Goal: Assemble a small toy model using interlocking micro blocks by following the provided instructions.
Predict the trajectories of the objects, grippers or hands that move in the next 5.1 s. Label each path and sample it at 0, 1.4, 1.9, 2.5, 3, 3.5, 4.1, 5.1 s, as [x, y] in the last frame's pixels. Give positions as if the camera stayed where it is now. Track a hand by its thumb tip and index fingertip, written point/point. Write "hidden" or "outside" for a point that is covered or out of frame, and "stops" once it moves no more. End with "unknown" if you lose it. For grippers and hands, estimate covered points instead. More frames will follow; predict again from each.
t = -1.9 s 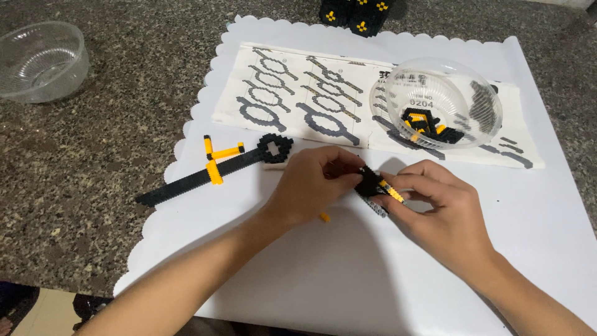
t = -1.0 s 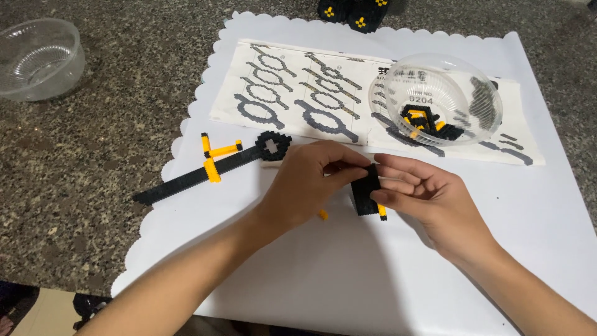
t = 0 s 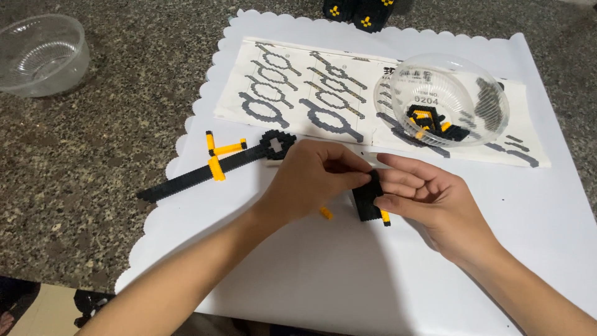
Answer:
black and yellow block assembly: [369, 197] [389, 194] [392, 194] [391, 195] [396, 195] [389, 195] [398, 205] [378, 186]
white block separator tool: hidden [384, 164] [375, 180] [378, 174] [377, 180] [382, 165] [360, 165] hidden
left hand: [366, 178]/[369, 173] [373, 168]/[363, 170] [368, 181]/[361, 188] [375, 174]/[356, 188] [370, 187]/[363, 190] [372, 167]/[364, 177] [344, 165]/[353, 150] [366, 185]/[354, 186]
right hand: [382, 209]/[379, 158] [397, 193]/[386, 169] [400, 193]/[387, 171] [394, 194]/[387, 174] [394, 193]/[386, 172] [410, 195]/[389, 178] [407, 191]/[390, 209] [439, 151]/[429, 136]

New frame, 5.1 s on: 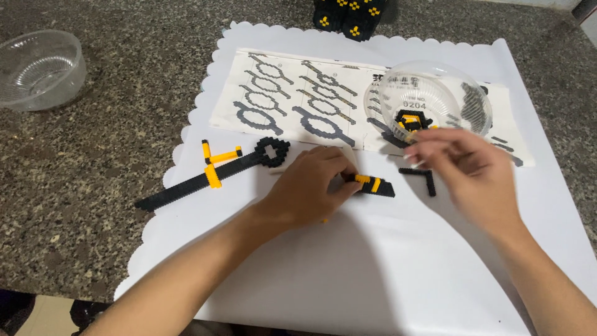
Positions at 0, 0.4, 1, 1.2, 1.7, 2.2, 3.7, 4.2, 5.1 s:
clear plastic bowl with blocks: [428, 105] [438, 105] [421, 118] [422, 119] [423, 119] [410, 112] stops
small yellow block piece: hidden hidden hidden hidden [391, 165] [397, 160] [386, 181] hidden hidden
left hand: [358, 184]/[347, 186] [364, 202]/[357, 185] [372, 208]/[370, 172] [374, 213]/[371, 174] [373, 213]/[373, 172] [371, 209]/[371, 177] [367, 188]/[370, 179] [379, 204]/[383, 205] [381, 195]/[393, 189]
right hand: [425, 150]/[416, 136] [405, 169]/[415, 132] [392, 189]/[396, 168] [391, 185]/[395, 145] [390, 189]/[388, 154] [409, 163]/[399, 151] [394, 185]/[395, 163] [390, 205]/[405, 177] [392, 191]/[388, 197]

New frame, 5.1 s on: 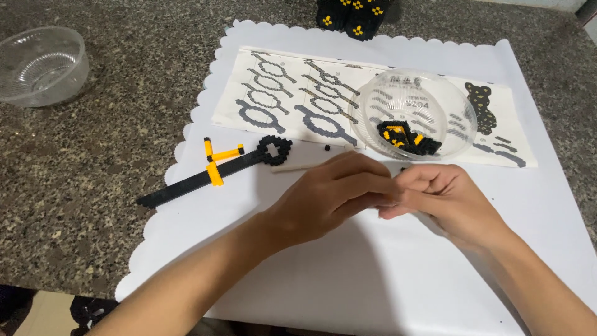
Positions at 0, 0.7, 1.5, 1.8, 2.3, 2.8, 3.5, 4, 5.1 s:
small yellow block piece: hidden [382, 187] [388, 178] [387, 179] [384, 184] [383, 187] [416, 156] hidden [378, 182]
left hand: [385, 199]/[398, 194] [386, 193]/[376, 187] [381, 182]/[389, 176] [376, 183]/[382, 176] [374, 188]/[378, 183] [374, 195]/[371, 195] [359, 160]/[371, 152] [365, 167]/[370, 165] [355, 186]/[365, 180]
right hand: [396, 194]/[392, 200] [399, 186]/[389, 194] [391, 184]/[383, 196] [383, 189]/[379, 192] [388, 192]/[381, 196] [385, 197]/[383, 196] [408, 168]/[405, 169] [433, 135]/[436, 131] [383, 189]/[379, 182]

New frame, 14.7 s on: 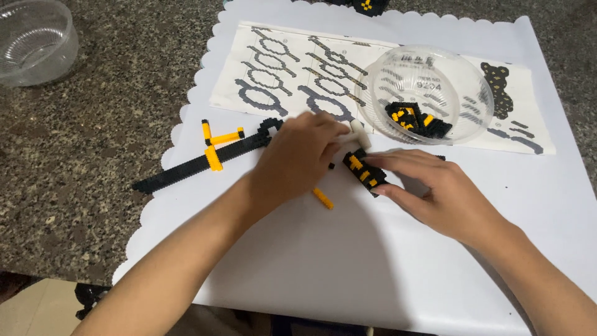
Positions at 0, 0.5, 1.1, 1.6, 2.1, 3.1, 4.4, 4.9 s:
black and yellow block assembly: [365, 172] [384, 197] [388, 191] [387, 190] [391, 190] [393, 190] [399, 187] [393, 189]
white block separator tool: [358, 134] [362, 128] [383, 160] [379, 157] [379, 157] [377, 169] [360, 196] [360, 196]
left hand: [331, 144]/[346, 132] [340, 131]/[349, 137] [372, 163]/[369, 171] [367, 162]/[374, 159] [371, 167]/[372, 168] [363, 195]/[374, 160] [380, 164]/[382, 164] [364, 183]/[369, 173]
right hand: [378, 192]/[366, 163] [380, 205]/[373, 180] [388, 186]/[380, 184] [386, 185]/[376, 182] [387, 186]/[375, 184] [388, 183]/[376, 182] [409, 186]/[400, 159] [397, 187]/[387, 175]

